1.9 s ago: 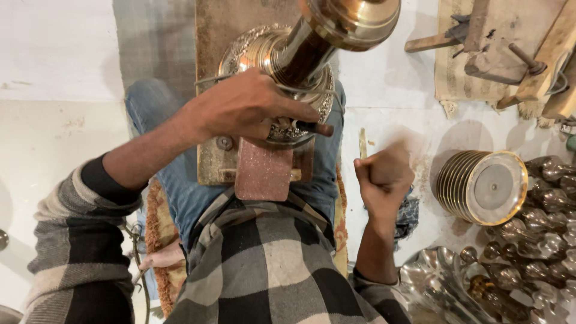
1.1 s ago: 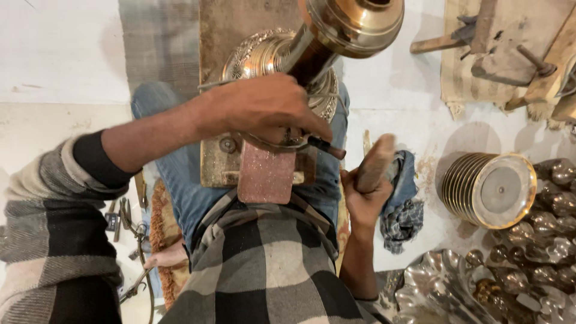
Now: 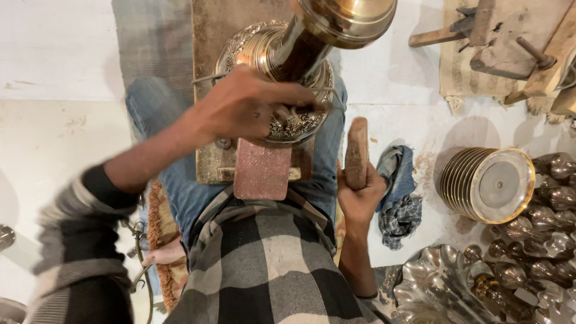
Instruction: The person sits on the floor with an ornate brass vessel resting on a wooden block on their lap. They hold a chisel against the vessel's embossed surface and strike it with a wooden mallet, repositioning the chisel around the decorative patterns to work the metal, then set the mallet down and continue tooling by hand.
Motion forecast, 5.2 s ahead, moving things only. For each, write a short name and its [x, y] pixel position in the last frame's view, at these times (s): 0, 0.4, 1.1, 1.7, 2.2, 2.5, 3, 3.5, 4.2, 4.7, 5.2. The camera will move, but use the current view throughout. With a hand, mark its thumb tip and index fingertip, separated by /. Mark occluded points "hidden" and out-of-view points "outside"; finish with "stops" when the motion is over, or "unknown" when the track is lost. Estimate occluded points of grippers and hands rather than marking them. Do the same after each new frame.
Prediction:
wooden mallet stick: [356, 153] [353, 145] [355, 78] [350, 109] [356, 118] [351, 123] [395, 144] [366, 153] [481, 174] [390, 146] [346, 136]
small metal chisel: [306, 106] [279, 105] [284, 110] hidden hidden hidden [307, 125] [319, 138] [332, 138] [272, 107] [288, 136]
left hand: [276, 98]/[313, 98] [257, 99]/[280, 88] [263, 114]/[282, 98] [268, 112]/[287, 101] [276, 116]/[292, 103] [273, 120]/[297, 106] [294, 126]/[308, 112] [310, 147]/[328, 127] [314, 148]/[334, 126] [286, 122]/[287, 106] [278, 126]/[295, 118]
right hand: [340, 171]/[345, 170] [335, 168]/[345, 162] [385, 141]/[392, 121] [397, 145]/[400, 128] [392, 154]/[400, 138] [400, 157]/[408, 143] [393, 165]/[398, 154] [380, 176]/[383, 170] [396, 168]/[402, 171] [367, 178]/[373, 177] [368, 177]/[371, 156]

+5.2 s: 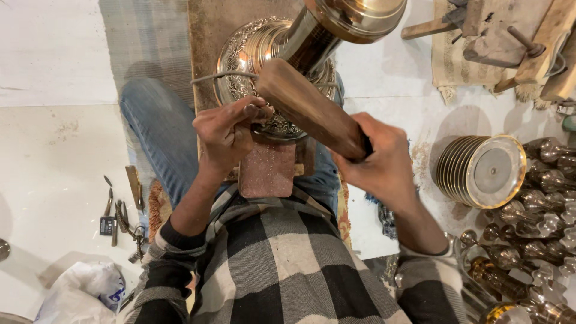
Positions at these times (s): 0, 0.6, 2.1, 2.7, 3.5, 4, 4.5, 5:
wooden mallet stick: [313, 110] [278, 69] [343, 117] [340, 123] [354, 121] [392, 112] [328, 116] [304, 109]
small metal chisel: [254, 112] [256, 106] [273, 125] [273, 125] [302, 118] [300, 118] [262, 126] hidden
left hand: [243, 102]/[258, 92] [246, 107]/[258, 97] [262, 124]/[271, 115] [277, 126]/[280, 112] [274, 112]/[304, 105] [276, 118]/[296, 107] [267, 120]/[272, 112] [251, 117]/[260, 108]
right hand: [338, 152]/[339, 130] [376, 111]/[374, 100] [386, 153]/[390, 132] [382, 153]/[388, 139] [384, 149]/[389, 139] [387, 152]/[393, 142] [357, 154]/[361, 135] [369, 123]/[375, 112]

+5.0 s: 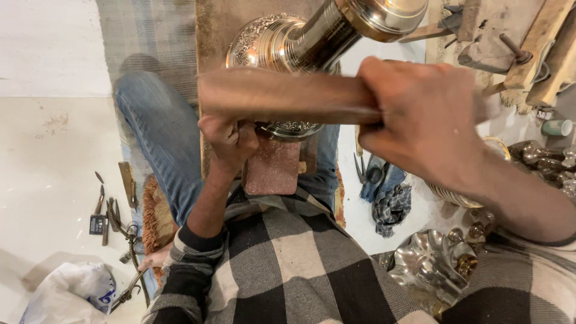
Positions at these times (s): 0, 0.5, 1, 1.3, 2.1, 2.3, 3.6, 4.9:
wooden mallet stick: [301, 96] [302, 107] [340, 120] [345, 129] [398, 107] [388, 108] [337, 133] [301, 126]
left hand: [247, 105]/[256, 95] [246, 117]/[259, 113] [248, 123]/[265, 114] [253, 121]/[271, 113] [265, 133]/[283, 126] [268, 135]/[281, 127] [294, 146]/[312, 127] [290, 152]/[306, 133]
right hand: [365, 111]/[372, 99] [376, 122]/[384, 113] [378, 142]/[381, 128] [379, 141]/[386, 135] [363, 155]/[370, 150] [370, 153]/[374, 145] [354, 190]/[363, 172] [388, 161]/[390, 150]

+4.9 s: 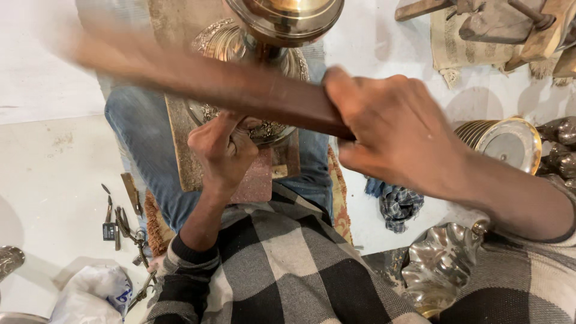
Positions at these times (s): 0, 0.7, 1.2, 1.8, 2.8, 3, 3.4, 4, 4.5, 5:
wooden mallet stick: [216, 83] [208, 62] [204, 52] [207, 72] [218, 101] [219, 98] [208, 76] [220, 82] [191, 51] [197, 82]
small metal chisel: hidden [252, 113] [250, 114] [250, 118] hidden hidden [225, 126] [240, 118] [251, 111] hidden
left hand: [234, 125]/[242, 96] [233, 119]/[245, 99] [231, 127]/[244, 102] [231, 117]/[245, 104] [234, 133]/[247, 111] [231, 127]/[246, 117] [229, 109]/[220, 87] [238, 114]/[239, 94] [237, 119]/[241, 97] [232, 121]/[228, 94]
right hand: [347, 120]/[344, 104] [356, 124]/[347, 97] [322, 127]/[327, 96] [348, 141]/[338, 104] [344, 139]/[337, 118] [346, 143]/[340, 122] [323, 145]/[311, 111] [359, 122]/[349, 94] [336, 123]/[332, 99] [346, 144]/[338, 104]

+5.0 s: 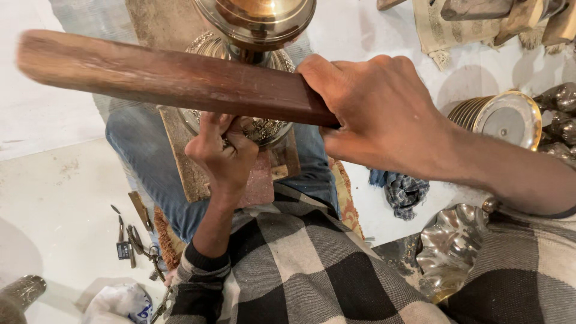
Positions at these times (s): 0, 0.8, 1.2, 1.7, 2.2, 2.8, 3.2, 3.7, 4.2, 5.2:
wooden mallet stick: [189, 81] [184, 84] [192, 81] [182, 74] [196, 86] [205, 81] [178, 66] [174, 79] [168, 88] [198, 96]
left hand: [228, 119]/[221, 92] [229, 117]/[226, 97] [231, 116]/[227, 96] [234, 115]/[230, 97] [230, 125]/[232, 104] [227, 115]/[236, 98] [222, 124]/[228, 103] [223, 129]/[229, 108] [221, 122]/[217, 98] [221, 129]/[223, 107]
right hand: [340, 126]/[327, 87] [318, 115]/[297, 67] [349, 113]/[332, 86] [338, 114]/[325, 96] [346, 116]/[330, 81] [347, 117]/[338, 90] [334, 124]/[326, 98] [327, 126]/[318, 101] [318, 136]/[304, 102] [336, 131]/[327, 112]

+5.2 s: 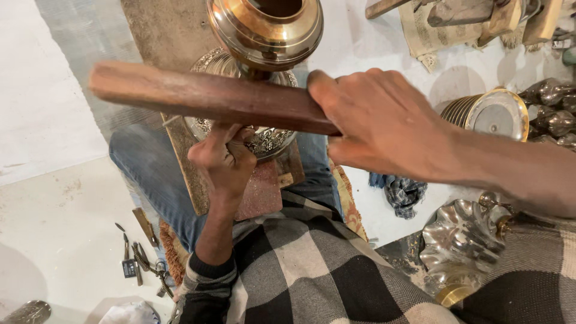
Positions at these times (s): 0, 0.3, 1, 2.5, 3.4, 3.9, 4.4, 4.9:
wooden mallet stick: [216, 97] [182, 76] [175, 80] [172, 104] [151, 97] [132, 87] [175, 96] [117, 78]
small metal chisel: hidden [244, 122] [244, 125] hidden [214, 126] stops
left hand: [235, 129]/[238, 108] [232, 133]/[235, 109] [229, 135]/[238, 114] [225, 129]/[215, 116] [215, 124]/[202, 108] [207, 135]/[193, 106] [209, 134]/[196, 107] [210, 137]/[199, 109]
right hand: [347, 125]/[337, 106] [337, 128]/[332, 108] [332, 135]/[324, 116] [320, 136]/[311, 108] [290, 131]/[261, 75] [304, 133]/[291, 102] [320, 129]/[300, 101] [277, 130]/[258, 94]

